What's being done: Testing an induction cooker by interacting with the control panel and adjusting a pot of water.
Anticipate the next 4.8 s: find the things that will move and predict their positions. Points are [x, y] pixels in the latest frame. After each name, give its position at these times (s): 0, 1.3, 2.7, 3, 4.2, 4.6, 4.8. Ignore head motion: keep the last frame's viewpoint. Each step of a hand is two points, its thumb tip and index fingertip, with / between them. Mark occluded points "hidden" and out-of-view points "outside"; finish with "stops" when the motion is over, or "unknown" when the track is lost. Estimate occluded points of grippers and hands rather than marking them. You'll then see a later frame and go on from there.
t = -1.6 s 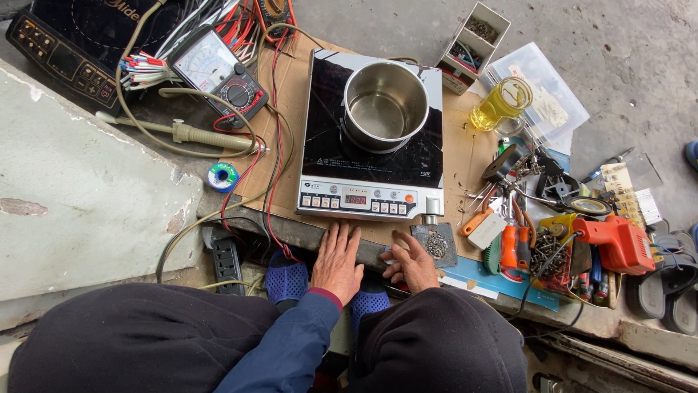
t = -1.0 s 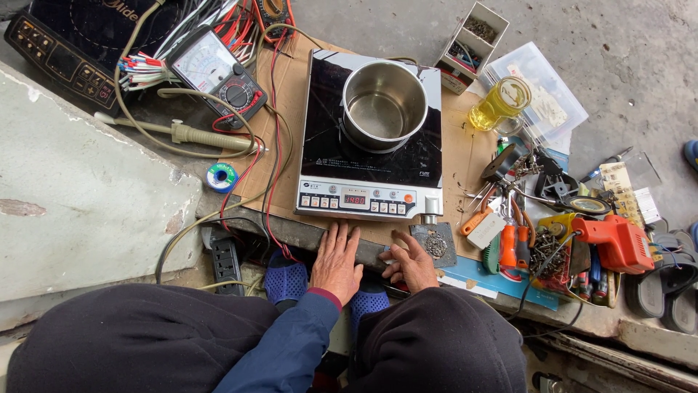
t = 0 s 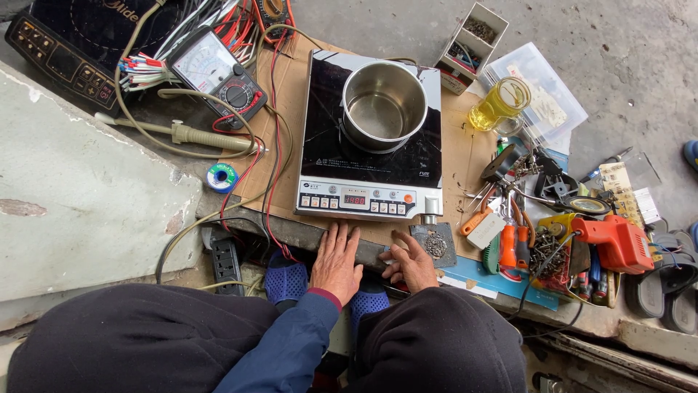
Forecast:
left hand: [360, 268]/[356, 230] [360, 268]/[357, 230] [362, 268]/[357, 232] [384, 263]/[371, 233] [314, 77]/[330, 114] [327, 84]/[317, 88] [336, 80]/[325, 83]
right hand: [394, 246]/[396, 231] [394, 246]/[396, 231] [394, 246]/[396, 232] [425, 257]/[425, 240] [559, 143]/[519, 185] [478, 178]/[476, 177] [477, 177]/[472, 175]

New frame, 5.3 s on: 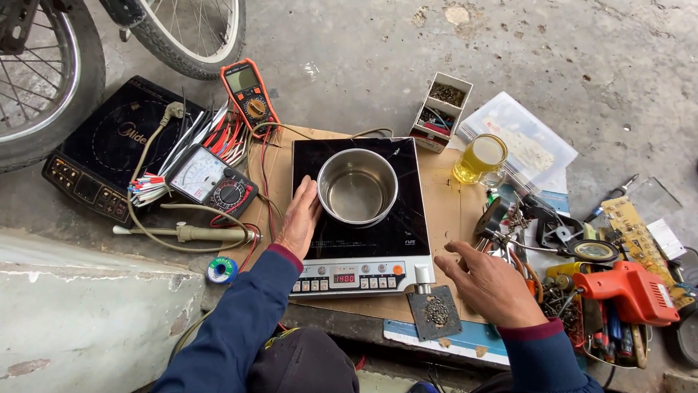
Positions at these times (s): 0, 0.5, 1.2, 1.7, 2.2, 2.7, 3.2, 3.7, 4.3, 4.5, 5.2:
left hand: [312, 184]/[308, 177] [320, 191]/[313, 180] [316, 188]/[310, 180] [257, 240]/[285, 263] [283, 311]/[285, 310] [296, 326]/[287, 296] [296, 326]/[287, 294] stops
right hand: [437, 261]/[448, 253] [437, 262]/[446, 252] [435, 261]/[445, 252] [430, 259]/[440, 255] [428, 266]/[439, 264] [431, 271]/[437, 273] [422, 259]/[433, 265] [419, 260]/[430, 263] [418, 259]/[428, 263] [419, 259]/[430, 269] [425, 262]/[432, 270]

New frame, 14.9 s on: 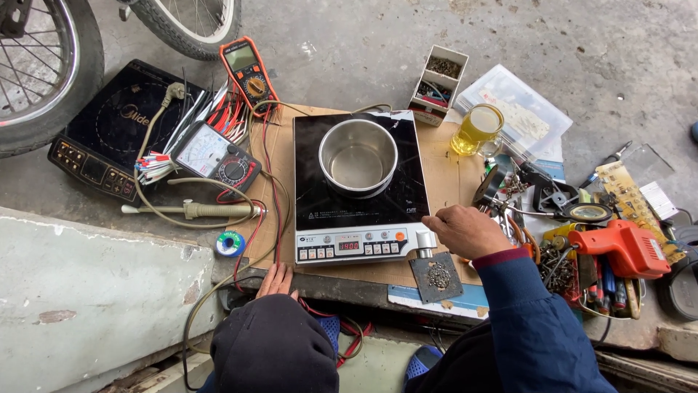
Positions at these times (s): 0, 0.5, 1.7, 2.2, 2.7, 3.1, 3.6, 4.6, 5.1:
left hand: [299, 293]/[292, 267] [299, 294]/[292, 267] [299, 292]/[293, 266] [297, 293]/[291, 269] [243, 247]/[248, 236] [337, 282]/[343, 307] [333, 286]/[344, 290] [311, 274]/[291, 267] [292, 261]/[272, 256]
right hand: [423, 217]/[444, 243] [423, 216]/[444, 243] [423, 217]/[443, 241] [422, 216]/[440, 240] [413, 216]/[419, 230] [436, 223]/[436, 230] [353, 294]/[366, 314] [441, 247]/[431, 250] [429, 254]/[415, 249]

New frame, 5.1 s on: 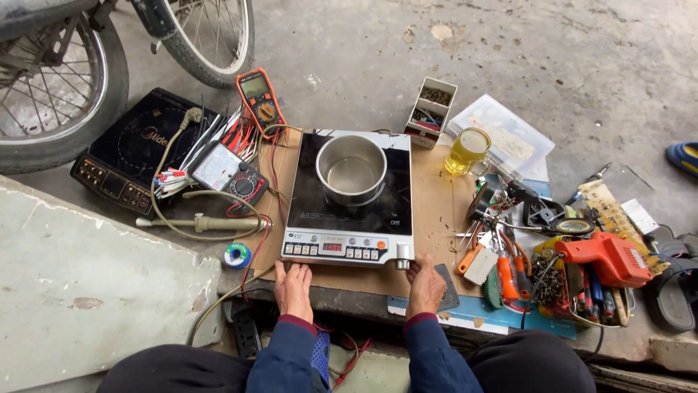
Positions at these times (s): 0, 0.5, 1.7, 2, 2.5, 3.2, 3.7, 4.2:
left hand: [296, 268]/[277, 264] [293, 263]/[279, 260] [277, 251]/[272, 249] [276, 250]/[272, 250] [277, 251]/[273, 249] [277, 254]/[276, 245] [284, 255]/[278, 247] [284, 254]/[278, 247]
right hand: [424, 258]/[411, 256] [422, 257]/[407, 257] [404, 254]/[410, 254] [406, 254]/[410, 254] [404, 254]/[411, 255] [407, 256]/[409, 254] [409, 252]/[416, 252] [399, 262]/[409, 265]

